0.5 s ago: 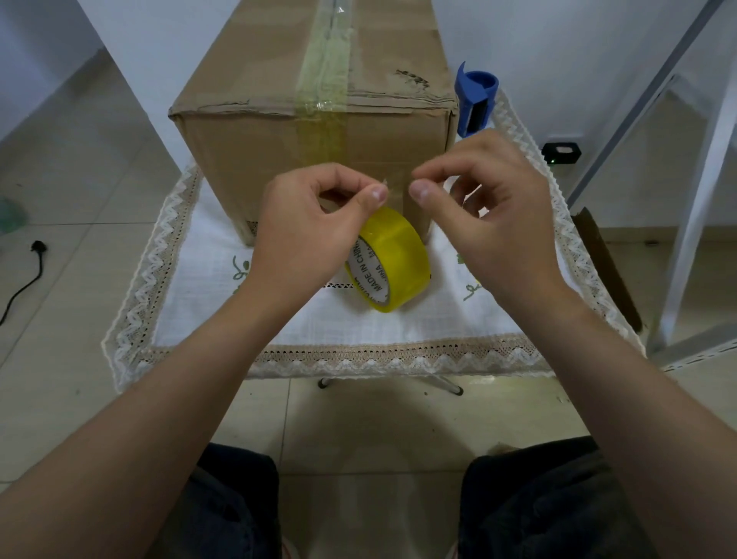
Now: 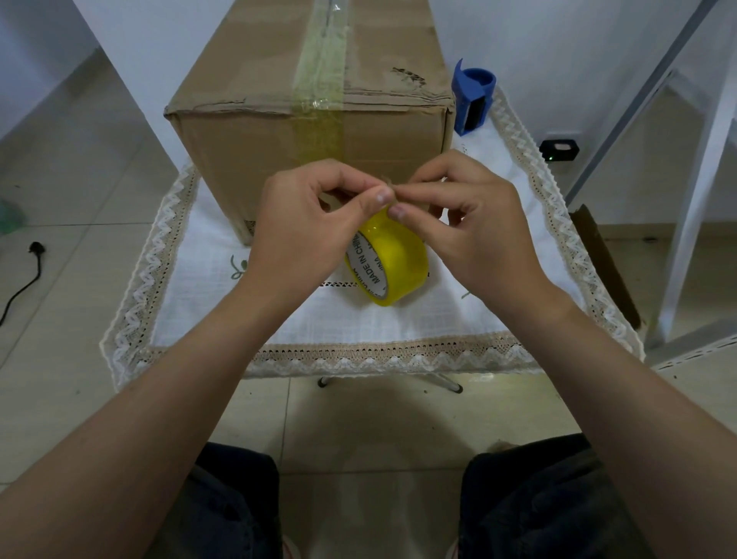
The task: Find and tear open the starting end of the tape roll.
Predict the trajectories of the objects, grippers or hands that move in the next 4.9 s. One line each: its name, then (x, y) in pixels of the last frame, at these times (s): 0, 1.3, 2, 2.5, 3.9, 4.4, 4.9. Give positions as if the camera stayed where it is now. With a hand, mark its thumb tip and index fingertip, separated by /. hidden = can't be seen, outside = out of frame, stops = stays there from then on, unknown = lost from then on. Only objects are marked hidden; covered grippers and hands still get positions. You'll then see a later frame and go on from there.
yellow tape roll: (387, 257) (390, 267) (398, 252) (379, 248) (381, 270) (386, 267) (444, 244)
left hand: (385, 191)/(386, 188) (391, 199)/(393, 198) (402, 219)/(386, 195) (392, 214)/(399, 190) (389, 210)/(402, 215) (394, 219)/(405, 217) (432, 228)/(413, 237)
right hand: (396, 207)/(391, 192) (388, 218)/(390, 221) (401, 199)/(402, 205) (411, 196)/(416, 160) (410, 216)/(417, 217) (415, 218)/(421, 223) (447, 201)/(469, 190)

